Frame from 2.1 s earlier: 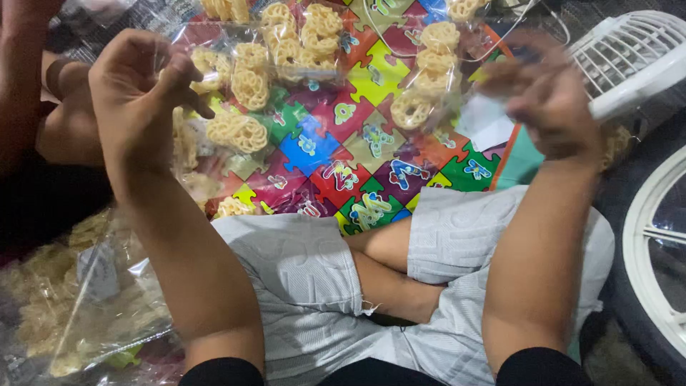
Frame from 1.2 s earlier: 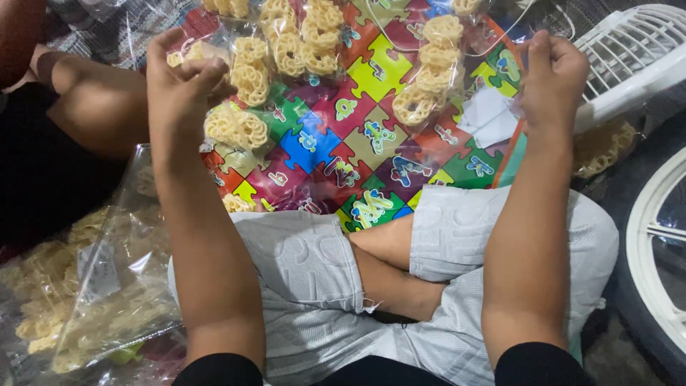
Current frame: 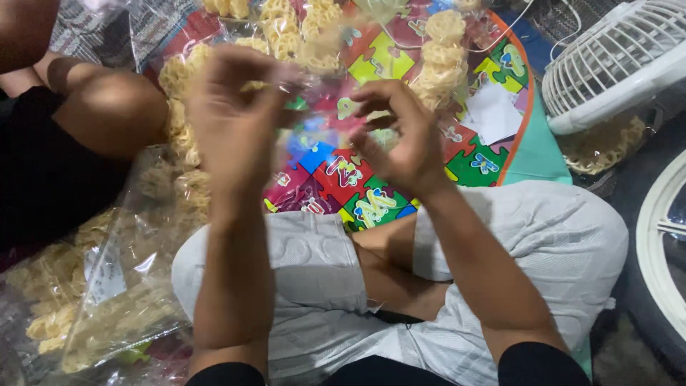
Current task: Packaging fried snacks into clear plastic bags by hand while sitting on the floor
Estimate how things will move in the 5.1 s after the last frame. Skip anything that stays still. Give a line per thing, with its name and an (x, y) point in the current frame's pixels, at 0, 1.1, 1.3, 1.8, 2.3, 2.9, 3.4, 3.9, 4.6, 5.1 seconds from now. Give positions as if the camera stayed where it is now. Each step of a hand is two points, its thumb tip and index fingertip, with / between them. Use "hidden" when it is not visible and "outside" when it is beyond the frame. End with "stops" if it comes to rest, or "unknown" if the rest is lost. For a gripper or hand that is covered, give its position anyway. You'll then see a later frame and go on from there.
large clear plastic bag: (316, 91) (359, 121) (365, 127) (374, 160) (345, 166) (354, 99) (391, 111) (385, 112) (415, 128) (405, 130)
small packet of fried snacks: (434, 84) (434, 84) (434, 84) (434, 84) (434, 84) (434, 84) (434, 84) (425, 100) (515, 98) (386, 206)
left hand: (295, 66)/(272, 72) (353, 103)/(351, 82) (316, 128)/(331, 77) (357, 161)/(363, 139) (262, 96)/(263, 91) (176, 75)/(195, 66) (313, 147)/(315, 136) (328, 135)/(332, 129) (370, 135)/(378, 138) (362, 117)/(366, 115)
right hand: (349, 134)/(355, 100) (369, 118)/(371, 113) (413, 90)/(413, 92) (381, 167)/(390, 158) (389, 136)/(396, 145) (465, 52)/(497, 26) (454, 91)/(466, 78) (426, 102)/(476, 72) (521, 76)/(591, 21) (466, 169)/(458, 115)

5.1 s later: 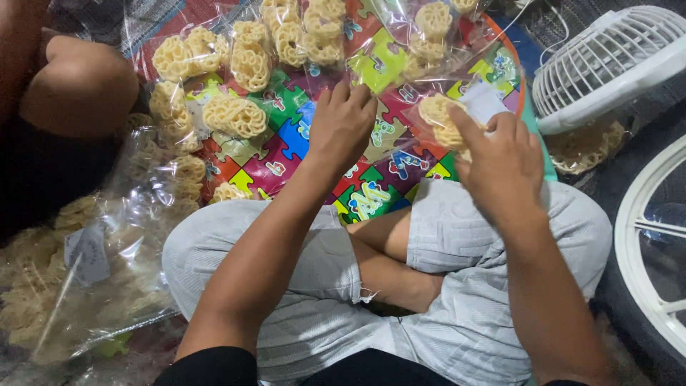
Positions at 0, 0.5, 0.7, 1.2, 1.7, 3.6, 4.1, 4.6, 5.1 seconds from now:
large clear plastic bag: (402, 123) (391, 121) (370, 111) (353, 114) (355, 115) (368, 128) (386, 143) (391, 154) (389, 140)
small packet of fried snacks: (448, 121) (419, 108) (389, 93) (335, 86) (343, 95) (350, 60) (342, 93) (343, 97) (356, 72)
left hand: (360, 109)/(365, 107) (391, 125)/(407, 100) (399, 133)/(419, 106) (397, 139)/(409, 106) (384, 152)/(400, 123) (426, 218)/(447, 186) (364, 186)/(405, 145) (374, 168)/(374, 167) (365, 186)/(373, 179)
right hand: (461, 162)/(454, 109) (420, 128)/(420, 117) (402, 124)/(408, 108) (383, 122)/(390, 102) (395, 151)/(404, 132) (392, 90)/(395, 92) (388, 118)/(379, 106) (366, 139)/(369, 112) (371, 110)/(389, 78)

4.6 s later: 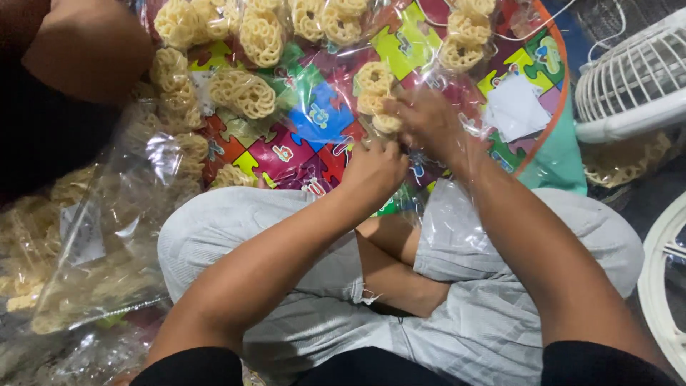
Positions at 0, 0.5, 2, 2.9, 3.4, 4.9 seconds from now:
large clear plastic bag: (413, 150) (413, 134) (438, 142) (456, 138) stops
small packet of fried snacks: (377, 96) (397, 75) (394, 74) (400, 67) (392, 77) (393, 64)
left hand: (394, 164)/(394, 163) (382, 181)/(390, 173) (391, 204)/(399, 199) (436, 193)/(437, 192) (427, 210)/(429, 204) (365, 97)/(357, 63)
right hand: (387, 130)/(394, 102) (396, 100)/(420, 65) (416, 102)/(419, 82) (419, 94)/(431, 77) (416, 113)/(426, 79) (413, 98)/(420, 71)

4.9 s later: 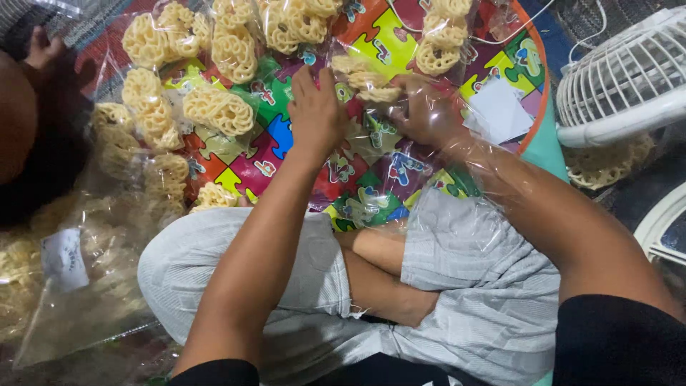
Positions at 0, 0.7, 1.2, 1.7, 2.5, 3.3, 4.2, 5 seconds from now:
large clear plastic bag: (429, 150) (425, 153) (443, 167) (447, 168) (445, 171) (457, 193) (457, 193) (465, 163)
small packet of fried snacks: (364, 78) (373, 65) (381, 72) stops
small packet of fried snacks: (443, 35) (443, 35) (443, 35) (443, 35) (527, 46) (434, 96) (573, 127) (611, 220)
left hand: (339, 112)/(328, 78) (340, 114)/(361, 82) (355, 119)/(369, 97) (352, 123)/(366, 96) (365, 104)/(372, 94) (392, 112)/(396, 68) (461, 156)/(481, 143) (491, 193)/(515, 181)
right hand: (388, 110)/(394, 82) (397, 92)/(412, 77) (449, 171)/(442, 132) (506, 32)/(522, 48) (526, 36)/outside (485, 115)/(519, 82) (646, 172)/(649, 96) (658, 242)/(649, 231)

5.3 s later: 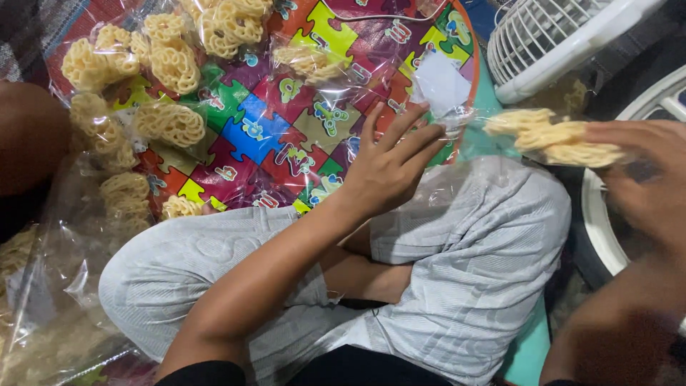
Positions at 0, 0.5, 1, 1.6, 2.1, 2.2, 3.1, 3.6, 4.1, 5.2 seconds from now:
large clear plastic bag: (391, 123) (390, 125) (376, 115) (377, 109) (379, 114) (381, 112) (343, 114) (356, 104) (353, 102) (370, 94)
small packet of fried snacks: (311, 61) (311, 61) (311, 61) (311, 61) (311, 61) (311, 61) (311, 61) (260, 21) (269, 18) (277, 23)
small packet of fried snacks: (552, 137) (472, 141) (408, 118) (333, 77) (321, 72) (319, 71) (287, 65) (296, 54) (300, 41) (318, 47)
left hand: (425, 149)/(443, 141) (425, 149)/(449, 120) (437, 165)/(467, 142) (439, 177)/(473, 158) (370, 177)/(373, 171) (375, 176)/(376, 172) (376, 208)/(385, 198) (310, 131)/(281, 117) (303, 100)/(299, 80) (347, 114)/(336, 107)
right hand: (591, 158)/(586, 139) (510, 157)/(501, 132) (454, 137)/(445, 118) (372, 103)/(381, 68) (350, 102)/(350, 82) (356, 98)/(355, 85) (323, 87)/(309, 54) (322, 76)/(315, 32) (347, 68)/(342, 42) (332, 51)/(353, 19)

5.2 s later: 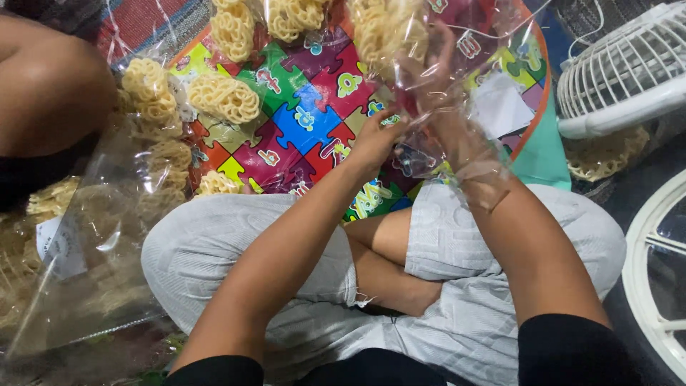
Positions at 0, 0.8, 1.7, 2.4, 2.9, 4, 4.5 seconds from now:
large clear plastic bag: (434, 102) (415, 100) (409, 107) (415, 109) (403, 138) (391, 136) (386, 140)
small packet of fried snacks: (381, 16) (368, 16) (387, 21) (387, 17) (347, 66) (349, 70) (336, 82)
small packet of fried snacks: (388, 45) (378, 43) (374, 46) (380, 43) (346, 104) (344, 118) (344, 118)
left hand: (409, 118)/(393, 108) (407, 150)/(402, 129) (334, 140)/(326, 129) (347, 156)/(336, 144) (367, 218)/(371, 218) (377, 194)/(374, 192) (380, 206)/(385, 198)
right hand: (403, 51)/(431, 24) (380, 52)/(395, 24) (372, 78)/(378, 44) (388, 85)/(368, 61) (365, 133)/(346, 102) (369, 80)/(380, 66) (358, 90)/(367, 64)

